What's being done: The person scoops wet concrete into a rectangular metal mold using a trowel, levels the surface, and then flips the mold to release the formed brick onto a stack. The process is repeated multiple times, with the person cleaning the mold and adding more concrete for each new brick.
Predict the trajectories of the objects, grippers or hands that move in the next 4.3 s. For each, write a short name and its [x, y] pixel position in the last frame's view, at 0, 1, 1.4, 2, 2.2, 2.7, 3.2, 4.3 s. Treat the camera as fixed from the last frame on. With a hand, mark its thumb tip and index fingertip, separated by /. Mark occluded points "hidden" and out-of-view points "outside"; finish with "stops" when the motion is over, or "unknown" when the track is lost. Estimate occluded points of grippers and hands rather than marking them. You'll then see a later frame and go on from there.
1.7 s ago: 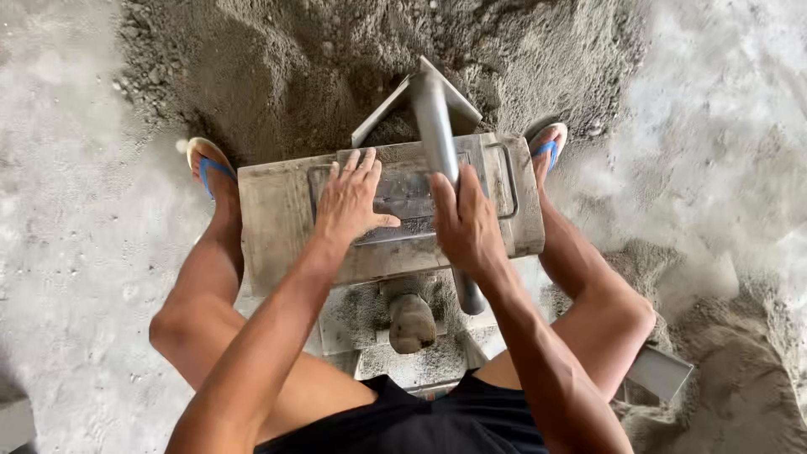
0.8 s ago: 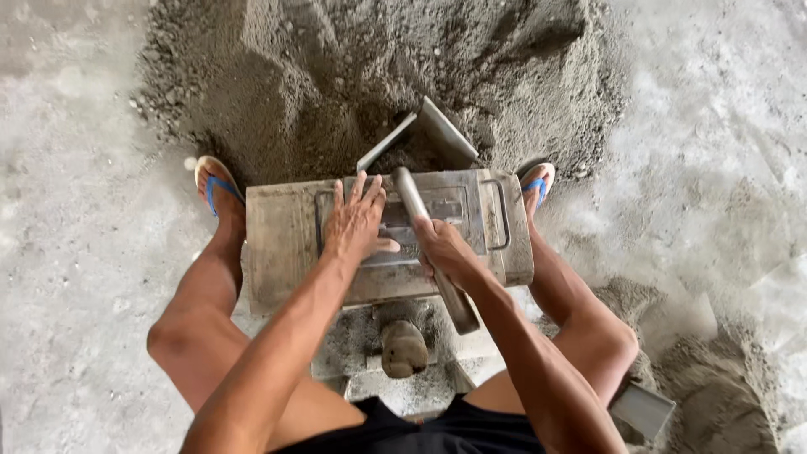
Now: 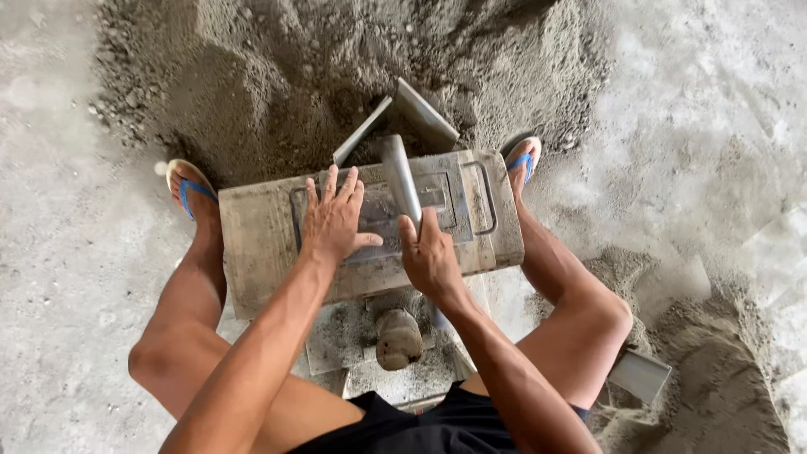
steel pipe: [415, 230] [415, 248] [513, 218] [496, 187] stops
rectangular metal mold with handles: [393, 211] [393, 211] [397, 195] [398, 208] [400, 239] [372, 149] [416, 344] [397, 311]
metal press lid with raised grip: [392, 209] [392, 209] [392, 209] [397, 209] [400, 244] [373, 155] [417, 355] [421, 353]
left hand: [386, 248]/[360, 191] [380, 251]/[359, 191] [300, 174]/[298, 192] [307, 184]/[295, 196] [310, 222]/[303, 232] [291, 121]/[286, 139] [322, 318]/[319, 339] [373, 326]/[370, 342]
right hand: [406, 220]/[408, 235] [404, 229]/[408, 248] [504, 190]/[509, 216] [472, 161]/[471, 158] [476, 196]/[473, 196] [460, 126]/[452, 131] [513, 303]/[501, 307] [496, 326]/[487, 319]

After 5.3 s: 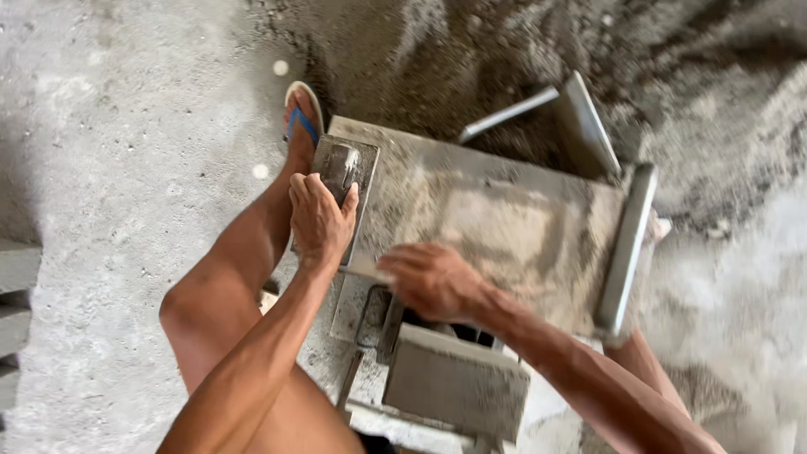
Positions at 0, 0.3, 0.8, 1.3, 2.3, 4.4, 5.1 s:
metal press lid with raised grip: [338, 195] [336, 184] [339, 175] stops
fresh concrete brick: [456, 385] [456, 385] [456, 385] [454, 378] hidden outside outside
left hand: [358, 195]/[322, 187] [356, 177]/[322, 170] [370, 285]/[389, 298] [389, 324]/[402, 333] unknown
right hand: [390, 290]/[377, 276] [399, 235]/[360, 215] [600, 359]/[574, 333] [532, 382]/[498, 370] unknown

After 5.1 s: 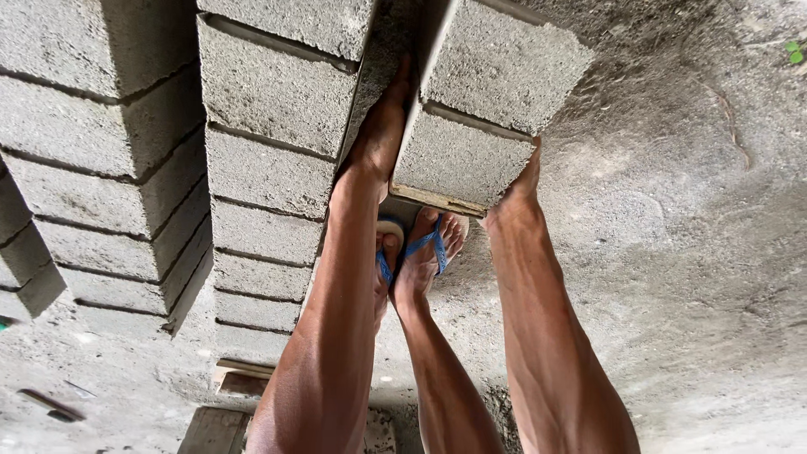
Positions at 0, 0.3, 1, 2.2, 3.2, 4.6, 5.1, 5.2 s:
fresh concrete brick: [464, 156] [466, 159] [460, 225] hidden hidden hidden hidden hidden
black rectangular base plate: [438, 199] [439, 201] [423, 400] outside outside outside stops
left hand: [405, 66]/[411, 71] [401, 68]/[407, 70] [357, 434]/[396, 353] outside outside outside outside outside
right hand: [545, 143]/[509, 155] [529, 140]/[488, 130] [496, 382]/[483, 340] outside outside outside outside outside

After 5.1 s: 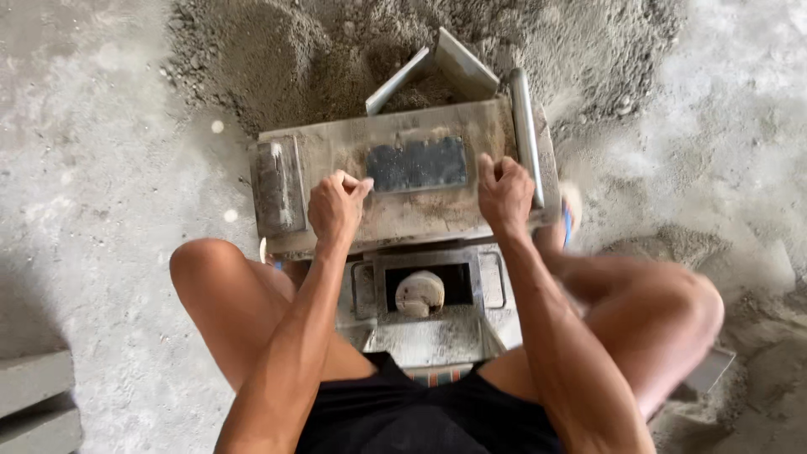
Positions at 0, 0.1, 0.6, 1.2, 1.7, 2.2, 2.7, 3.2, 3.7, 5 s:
rectangular metal mold with handles: [427, 285] [427, 285] [427, 285] [429, 285] [417, 168] [427, 168] stops
flat metal scraper with split edge: [397, 81] [397, 81] [397, 81] [397, 81] [397, 81] [397, 81] outside outside outside outside
flat metal scraper: [465, 66] [465, 66] [465, 66] [465, 66] [465, 66] [465, 66] outside outside outside outside
left hand: [368, 185]/[358, 193] [366, 186]/[363, 199] [353, 265]/[347, 271] [348, 270]/[353, 286] [309, 143]/[322, 158] [341, 71]/[330, 77] outside outside outside [355, 18]/[355, 14]
right hand: [478, 161]/[487, 180] [481, 171]/[486, 184] [488, 257]/[497, 259] [501, 254]/[504, 271] [514, 121]/[500, 141] [510, 79]/[508, 79] outside outside [471, 7]/[471, 18] [485, 29]/[478, 27]

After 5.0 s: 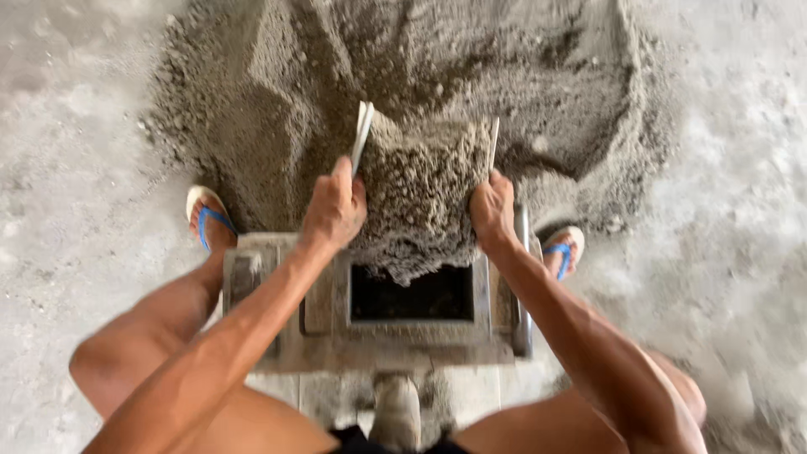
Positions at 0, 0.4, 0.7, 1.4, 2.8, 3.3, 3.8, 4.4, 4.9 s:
flat metal scraper with split edge: [359, 151] [376, 198] [387, 207] [383, 162] [332, 229] [351, 252] [379, 251] [374, 229] [378, 276]
flat metal scraper: [487, 164] [480, 196] [470, 219] [448, 258] [386, 227] [421, 286] [470, 286] [461, 272] [438, 273]
left hand: [359, 188]/[359, 180] [363, 236]/[361, 223] [370, 225]/[370, 219] [358, 199]/[367, 183] [340, 279]/[325, 256] [350, 306]/[340, 276] [361, 290]/[371, 264] [357, 271]/[367, 250] [390, 324]/[371, 295]
right hand: [489, 198]/[481, 186] [499, 227]/[484, 235] [482, 244]/[483, 252] [487, 264]/[480, 270] [423, 232]/[414, 235] [463, 292]/[430, 287] [497, 324]/[489, 293] [490, 299]/[467, 291] [469, 311]/[463, 290]

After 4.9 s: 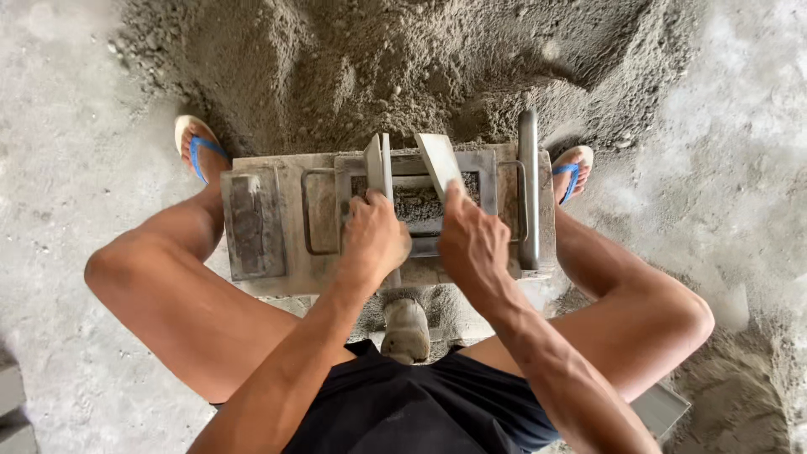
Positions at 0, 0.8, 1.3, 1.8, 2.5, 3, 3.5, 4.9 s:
steel pipe: [528, 189] [528, 189] [528, 189] [528, 189] [528, 189] [528, 189] [528, 189] [645, 190]
flat metal scraper with split edge: [380, 183] [258, 195] [370, 52] [392, 86] stops
flat metal scraper: [443, 174] [559, 222] [463, 47] [463, 78] stops
wooden tamper block with handle: hidden hidden [240, 353] [240, 353] [240, 353] [227, 370] [116, 347] [430, 180]
left hand: [394, 230]/[373, 203] [273, 225]/[262, 194] [360, 63]/[358, 57] [314, 155]/[314, 161] [151, 218]/[148, 241] [248, 356]/[212, 350] [126, 346]/[106, 325] [485, 218]/[472, 179]
right hand: [476, 211]/[469, 193] [567, 243]/[570, 256] [484, 50]/[479, 60] [528, 158]/[528, 155] [433, 146]/[438, 172] [160, 362]/[152, 354] [177, 226]/[162, 198] [687, 95]/[648, 119]

